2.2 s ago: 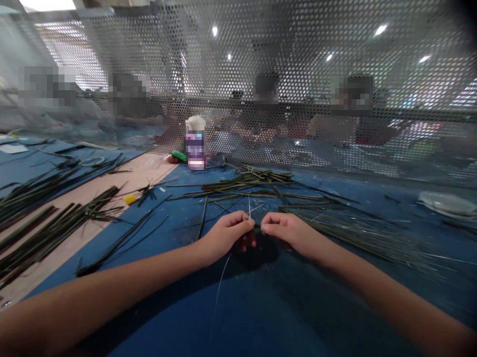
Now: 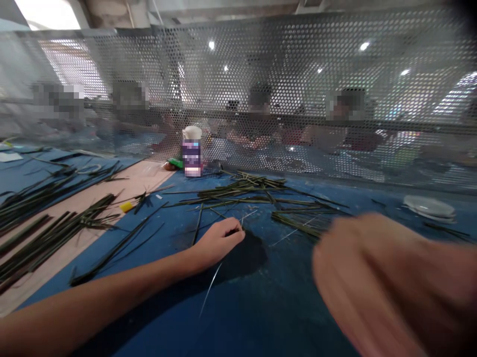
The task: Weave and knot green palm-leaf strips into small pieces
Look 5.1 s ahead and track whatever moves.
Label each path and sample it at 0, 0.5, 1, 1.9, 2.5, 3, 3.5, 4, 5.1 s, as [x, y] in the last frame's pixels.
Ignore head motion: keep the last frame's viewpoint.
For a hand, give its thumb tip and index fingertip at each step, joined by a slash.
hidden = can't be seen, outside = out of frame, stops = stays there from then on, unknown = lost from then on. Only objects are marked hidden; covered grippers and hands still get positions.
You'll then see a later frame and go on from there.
partly woven palm-leaf strip with thin pale rib: [241, 228] [247, 234] [244, 227] [254, 228] [259, 253] [251, 240] [254, 231] [249, 235] [255, 245]
left hand: [243, 234]/[241, 240] [250, 234]/[246, 245] [245, 223]/[242, 234] [254, 231]/[249, 239] [262, 260]/[246, 277] [248, 234]/[243, 247] [252, 234]/[245, 243] [251, 236]/[244, 247] [255, 259]/[244, 266]
right hand: [293, 242]/[283, 254] [247, 251]/[238, 230] [250, 229]/[254, 238] [252, 221]/[266, 240] [244, 268]/[272, 292] [248, 241]/[248, 253] [251, 237]/[256, 236] [251, 228]/[254, 241] [254, 228]/[257, 242]

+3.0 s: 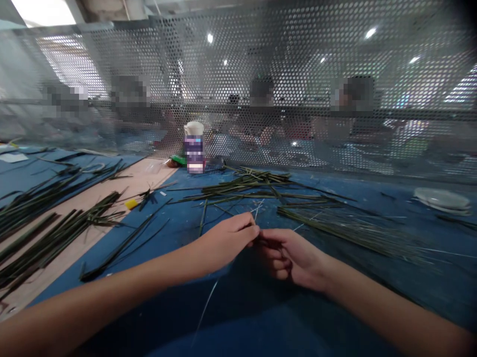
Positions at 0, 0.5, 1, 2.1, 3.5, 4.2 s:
partly woven palm-leaf strip with thin pale rib: [259, 234] [261, 226] [256, 230] [263, 240] [259, 243] [259, 247]
left hand: [256, 228]/[251, 241] [260, 229]/[253, 238] [259, 230]/[252, 242] [264, 253]/[252, 260] [259, 257]/[245, 262] [258, 262]/[241, 267]
right hand: [256, 235]/[257, 248] [259, 232]/[264, 231] [258, 223]/[262, 235] [261, 223]/[264, 237] [257, 230]/[261, 238] [260, 226]/[263, 235]

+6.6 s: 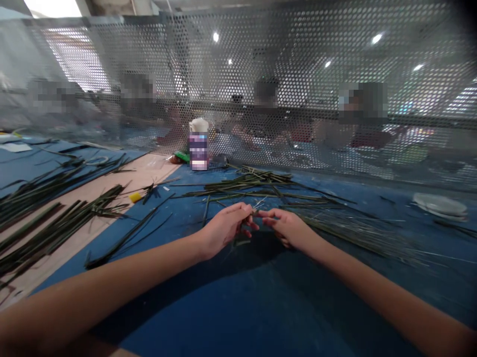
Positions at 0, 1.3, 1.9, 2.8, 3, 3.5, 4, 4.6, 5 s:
partly woven palm-leaf strip with thin pale rib: [255, 214] [269, 224] [271, 232] [256, 224] [252, 225] [247, 218] [255, 227] [257, 232] [258, 228]
left hand: [252, 206]/[249, 219] [262, 221]/[253, 237] [267, 235]/[253, 248] [256, 214]/[249, 228] [254, 211]/[246, 226] [246, 206]/[239, 218] [256, 217]/[254, 238] [267, 237]/[254, 242] [259, 229]/[253, 238]
right hand: [261, 219]/[267, 222] [273, 213]/[272, 224] [274, 219]/[275, 234] [255, 231]/[261, 237] [245, 242]/[249, 248] [254, 250]/[254, 256] [255, 233]/[257, 236] [265, 241]/[258, 248] [261, 236]/[260, 243]

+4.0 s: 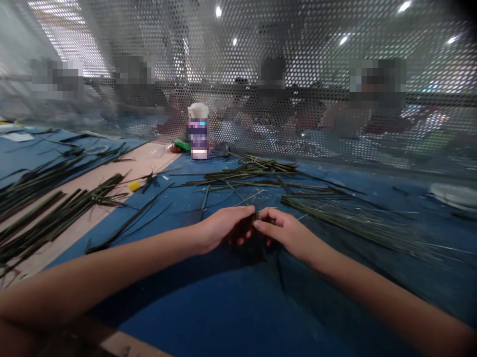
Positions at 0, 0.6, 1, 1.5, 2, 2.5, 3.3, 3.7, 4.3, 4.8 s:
partly woven palm-leaf strip with thin pale rib: [255, 216] [257, 222] [257, 218] [248, 202] [261, 216] [263, 209] [263, 205] [267, 208] [261, 213] [247, 200]
left hand: [256, 207]/[253, 228] [267, 227]/[253, 232] [258, 219]/[252, 227] [245, 201]/[240, 209] [259, 217]/[258, 226] [261, 210]/[262, 216] [258, 211]/[255, 218] [263, 214]/[258, 226] [259, 208]/[253, 216] [246, 187]/[243, 195]
right hand: [254, 223]/[256, 226] [265, 231]/[257, 238] [260, 226]/[260, 233] [274, 203]/[270, 206] [282, 199]/[277, 200] [262, 208]/[264, 217] [267, 204]/[267, 212] [274, 202]/[269, 211] [262, 211]/[266, 222] [255, 232]/[257, 241]

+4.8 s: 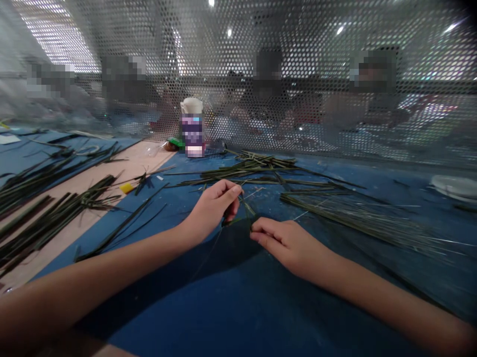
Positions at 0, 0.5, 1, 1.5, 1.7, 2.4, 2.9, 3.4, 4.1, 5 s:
partly woven palm-leaf strip with thin pale rib: [244, 201] [243, 195] [252, 199] [261, 210] [263, 210] [265, 207] [269, 207] [260, 212] [245, 200] [256, 212]
left hand: [242, 187]/[239, 196] [243, 186]/[246, 197] [252, 197]/[244, 202] [262, 221]/[260, 223] [264, 226]/[263, 229] [255, 207]/[251, 218] [260, 213]/[255, 221] [258, 210]/[254, 218] [242, 186]/[234, 196] [257, 204]/[257, 211]
right hand: [253, 236]/[256, 245] [267, 215]/[274, 225] [271, 209]/[267, 205] [263, 209]/[267, 223] [262, 208]/[265, 221] [274, 209]/[265, 208] [277, 205]/[269, 212] [261, 210]/[264, 225] [255, 226]/[258, 241] [262, 210]/[261, 215]

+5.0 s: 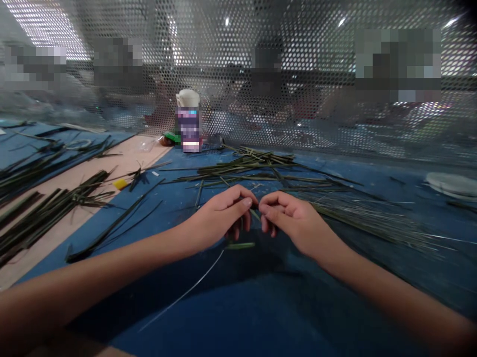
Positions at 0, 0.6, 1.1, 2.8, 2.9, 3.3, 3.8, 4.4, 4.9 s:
partly woven palm-leaf strip with thin pale rib: [254, 209] [260, 220] [256, 227] [261, 235] [264, 230] [268, 225] [266, 225] [266, 228] [287, 242]
knotted green palm-leaf figure: hidden hidden hidden hidden hidden [182, 168] [193, 183] [191, 184] hidden
left hand: [255, 201]/[255, 208] [262, 223]/[257, 223] [247, 244]/[249, 238] unknown
right hand: [260, 207]/[258, 213] [260, 221]/[262, 231] [256, 232]/[259, 241] [265, 233]/[270, 238] [269, 224]/[273, 231] [274, 218]/[275, 225] [271, 218]/[274, 225] [270, 220]/[273, 228] [301, 232]/[299, 238]

